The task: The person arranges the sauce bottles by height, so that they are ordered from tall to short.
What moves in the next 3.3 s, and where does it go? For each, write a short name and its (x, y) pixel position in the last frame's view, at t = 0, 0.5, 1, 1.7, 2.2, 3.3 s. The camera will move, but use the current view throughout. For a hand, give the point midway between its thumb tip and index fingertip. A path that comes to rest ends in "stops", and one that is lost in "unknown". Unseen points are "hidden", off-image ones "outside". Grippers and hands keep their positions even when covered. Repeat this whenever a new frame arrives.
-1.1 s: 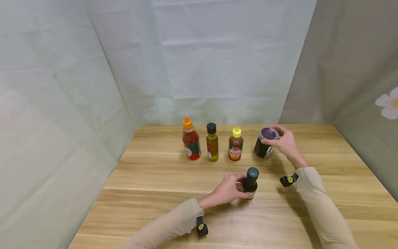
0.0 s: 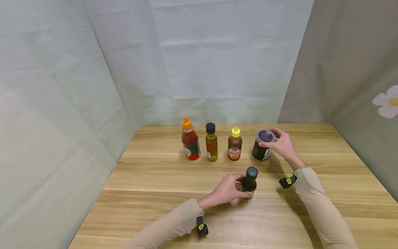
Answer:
dark jar with purple lid: (264, 145) (270, 149) (279, 155) (289, 162) (289, 163) (302, 184)
small dark sauce bottle with black cap: (250, 183) (249, 183) (250, 183) (249, 183) (249, 183) (252, 170)
left hand: (245, 187) (245, 187) (245, 187) (245, 187) (245, 187) (249, 174)
right hand: (258, 136) (264, 139) (272, 145) (284, 151) (285, 153) (297, 174)

